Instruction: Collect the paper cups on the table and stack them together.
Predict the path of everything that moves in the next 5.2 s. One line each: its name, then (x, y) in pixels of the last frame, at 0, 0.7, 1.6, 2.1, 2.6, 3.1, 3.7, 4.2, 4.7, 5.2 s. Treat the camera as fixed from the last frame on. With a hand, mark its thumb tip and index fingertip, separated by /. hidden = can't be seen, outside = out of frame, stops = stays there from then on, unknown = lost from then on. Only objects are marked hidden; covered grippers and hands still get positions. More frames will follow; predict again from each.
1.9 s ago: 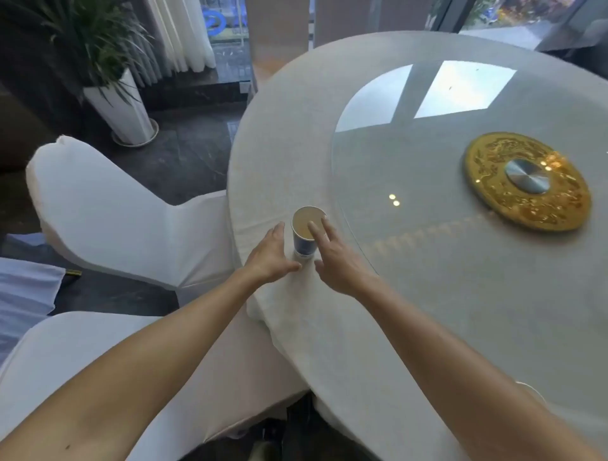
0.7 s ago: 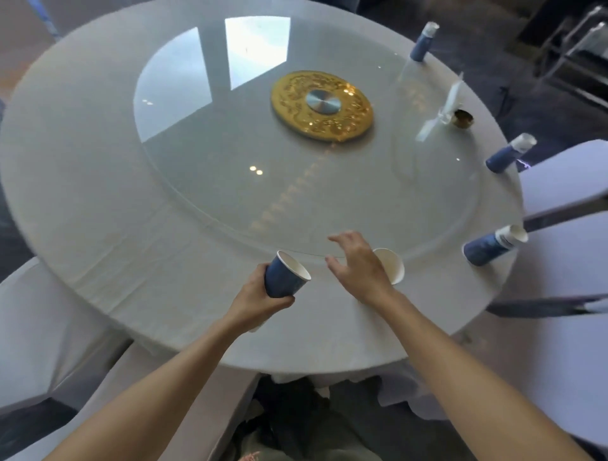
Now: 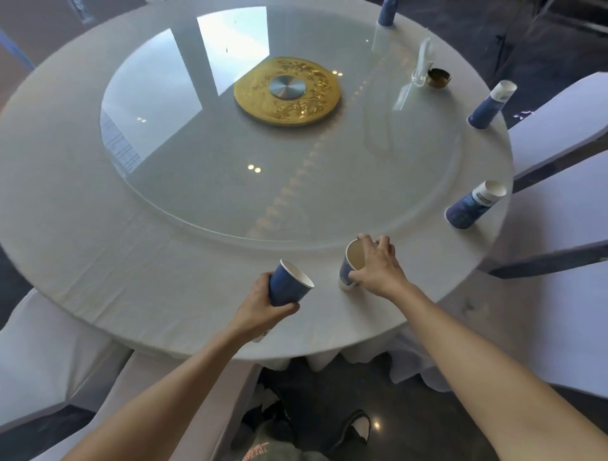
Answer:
blue paper cup: (287, 286) (474, 316) (539, 313) (529, 309) (484, 317) (499, 317) (524, 289) (508, 292) (511, 291) (587, 248)
blue paper cup: (353, 263) (523, 295) (543, 304) (521, 298) (479, 308) (494, 308) (514, 277) (499, 278) (496, 275) (560, 222)
blue paper cup: (473, 206) (473, 206) (473, 206) (473, 206) (473, 206) (473, 206) (473, 206) (473, 206) (487, 222) (603, 239)
small white tissue scrap: hidden hidden hidden (495, 306) (495, 306) (505, 304) (535, 277) hidden hidden hidden
left hand: (298, 308)/(283, 278) (481, 347)/(457, 301) (547, 332)/(529, 296) (539, 323)/(509, 295) (495, 327)/(467, 304) (509, 330)/(482, 305) (539, 301)/(507, 274) (525, 304)/(489, 280) (525, 302)/(492, 281) outside/(564, 232)
right hand: (356, 276)/(363, 242) (546, 302)/(551, 274) (568, 294)/(554, 283) (556, 295)/(552, 270) (489, 321)/(472, 300) (509, 305)/(509, 304) (545, 274)/(530, 276) (502, 213)/(486, 178) (520, 235)/(517, 214) outside

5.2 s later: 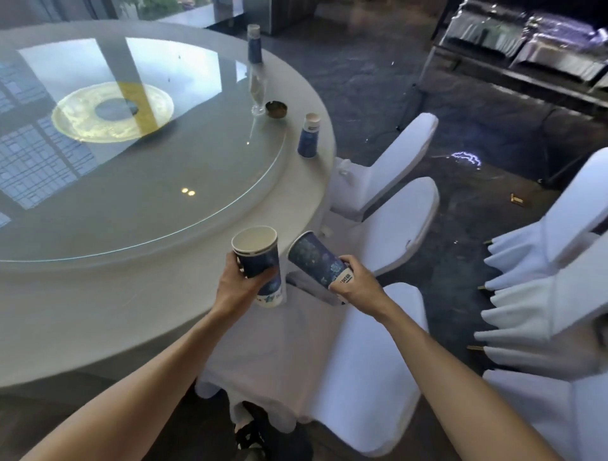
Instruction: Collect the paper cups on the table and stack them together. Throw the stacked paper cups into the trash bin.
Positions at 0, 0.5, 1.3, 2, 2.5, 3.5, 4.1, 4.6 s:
blue paper cup: (260, 268) (427, 268) (489, 255) hidden hidden hidden hidden hidden
blue paper cup: (255, 241) (417, 232) (487, 244) (462, 175) (409, 181) (331, 227) (347, 217) (348, 171)
blue paper cup: (319, 260) (454, 321) (479, 286) (441, 201) (393, 205) (335, 247) (346, 237) (344, 193)
crumpled white tissue: (330, 231) (330, 231) (330, 231) (330, 231) (330, 231) (330, 231) (353, 219) (348, 161)
left hand: (281, 270)/(256, 251) (452, 276)/(403, 245) (510, 277)/(483, 252) (479, 202)/(461, 178) (430, 197)/(397, 189) (349, 231)/(327, 235) (362, 223)/(338, 226) (367, 178)/(341, 178)
right hand: (337, 290)/(343, 265) (479, 372)/(485, 336) (497, 313)/(497, 283) (464, 172)/(450, 163) (419, 167)/(399, 168) (339, 230)/(320, 228) (354, 214)/(351, 214) (352, 161)/(350, 162)

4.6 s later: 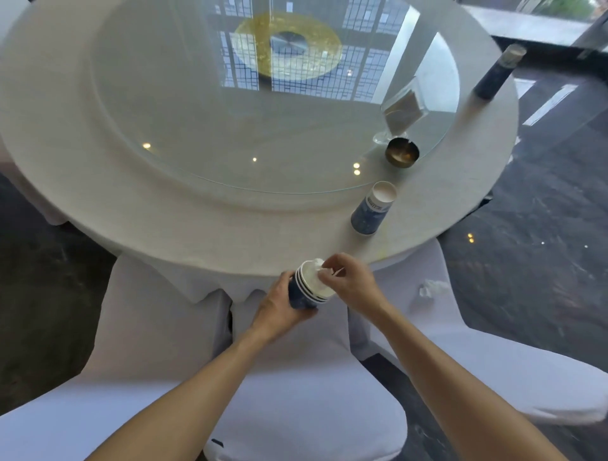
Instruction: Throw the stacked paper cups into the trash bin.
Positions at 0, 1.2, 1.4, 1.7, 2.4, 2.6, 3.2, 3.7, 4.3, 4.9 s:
blue paper cup: (314, 279) (351, 256) (360, 247) (370, 205) (447, 212) (481, 236) (568, 273) (504, 285) (445, 277) (428, 284)
blue paper cup: (300, 294) (343, 281) (354, 275) (377, 241) (457, 244) hidden hidden hidden hidden hidden
blue paper cup: (372, 209) (370, 221) (382, 217) (401, 241) (447, 276) (473, 278) (521, 306) (479, 311) (432, 293) (418, 301)
crumpled white tissue: (321, 270) (348, 262) (357, 253) (370, 212) hidden hidden hidden (499, 291) (440, 281) (424, 288)
crumpled white tissue: (431, 289) (431, 289) (431, 289) (431, 289) (431, 289) (431, 289) (431, 289) (431, 289) (431, 289) (459, 276)
left hand: (318, 312)/(301, 276) (371, 287)/(337, 258) (379, 279)/(344, 251) (398, 239)/(359, 215) (478, 257)/(445, 224) (507, 278)/(468, 237) (594, 319)/(543, 267) (527, 316)/(487, 281) (457, 298)/(434, 274) (442, 303)/(415, 281)
right hand: (319, 274)/(320, 273) (394, 226)/(378, 207) (415, 233)/(400, 210) (426, 263)/(426, 242) (470, 319)/(471, 284) (485, 319)/(486, 283) (602, 280)/(580, 241) (540, 292)/(517, 267) (458, 281)/(446, 257) (441, 312)/(430, 306)

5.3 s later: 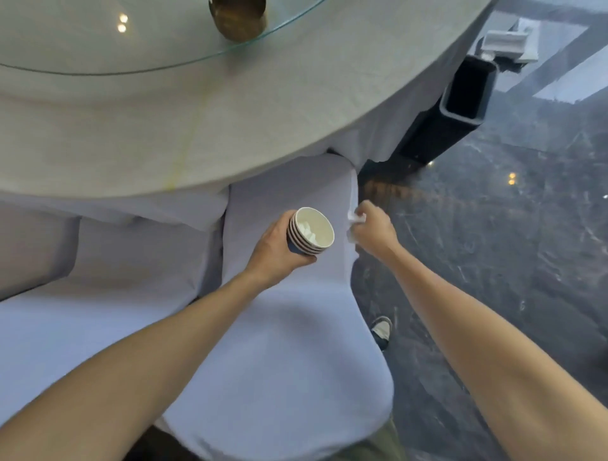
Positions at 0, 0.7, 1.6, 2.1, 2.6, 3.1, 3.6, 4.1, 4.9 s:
blue paper cup: (313, 228) (509, 236) outside outside outside outside outside outside outside
blue paper cup: (296, 245) (492, 274) outside outside outside outside outside outside hidden
crumpled white tissue: (355, 221) (501, 239) hidden hidden hidden hidden hidden hidden hidden
left hand: (316, 260)/(301, 218) (557, 288)/(511, 217) outside outside outside outside outside outside outside
right hand: (360, 227)/(358, 216) (541, 261)/(531, 237) outside outside outside outside outside outside outside

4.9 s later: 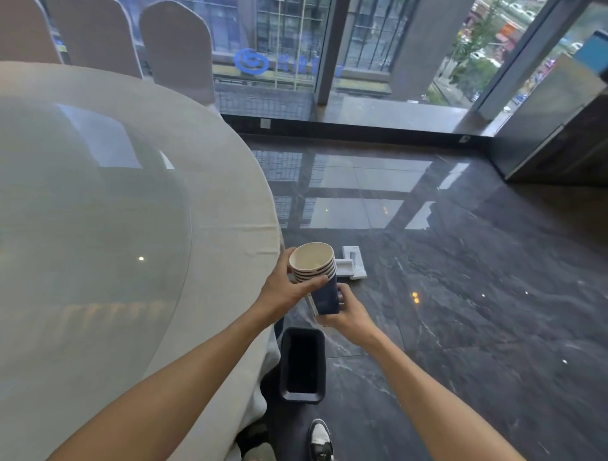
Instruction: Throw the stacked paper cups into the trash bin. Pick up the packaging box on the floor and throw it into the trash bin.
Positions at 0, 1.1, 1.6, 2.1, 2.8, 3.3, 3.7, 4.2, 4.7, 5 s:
blue paper cup: (312, 257) (307, 360) (306, 355) hidden hidden hidden hidden hidden hidden hidden
blue paper cup: (323, 295) (305, 369) (310, 351) stops
left hand: (327, 281)/(305, 251) (312, 373)/(300, 361) (303, 381)/(298, 367) (345, 318)/(331, 300) (406, 279)/(380, 253) (394, 230)/(371, 222) (377, 233)/(358, 223) (353, 260)/(343, 249) (338, 263)/(338, 259) (334, 259)/(330, 260)
right hand: (319, 323)/(327, 295) (318, 365)/(313, 360) (317, 368)/(316, 366) (364, 319)/(361, 309) (425, 274)/(423, 251) (414, 228)/(419, 223) (394, 229)/(401, 223) (362, 259)/(365, 253) (357, 268)/(361, 268) (361, 261)/(364, 260)

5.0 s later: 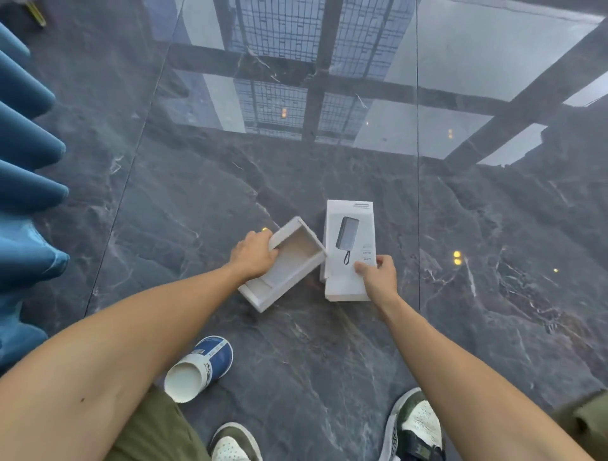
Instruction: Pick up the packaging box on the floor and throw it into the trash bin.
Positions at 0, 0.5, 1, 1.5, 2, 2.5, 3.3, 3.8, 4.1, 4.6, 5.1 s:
blue paper cup: (200, 368) (200, 368) (200, 368) (199, 368) (257, 307) (482, 376) hidden hidden hidden hidden hidden
white printed packaging box: (350, 249) (264, 214) (245, 205) (269, 192) (291, 187) (35, 238) hidden hidden hidden hidden hidden
white inner box tray: (284, 263) (220, 211) (198, 196) (222, 181) (245, 172) outside hidden hidden hidden hidden hidden
left hand: (278, 248)/(268, 248) (245, 197)/(235, 216) (234, 205)/(210, 201) (259, 196)/(234, 189) (284, 191)/(253, 185) unknown
right hand: (359, 264)/(370, 261) (277, 234)/(288, 229) (250, 325)/(259, 289) (207, 392)/(194, 345) (257, 321)/(264, 300) (429, 367)/(507, 301) unknown

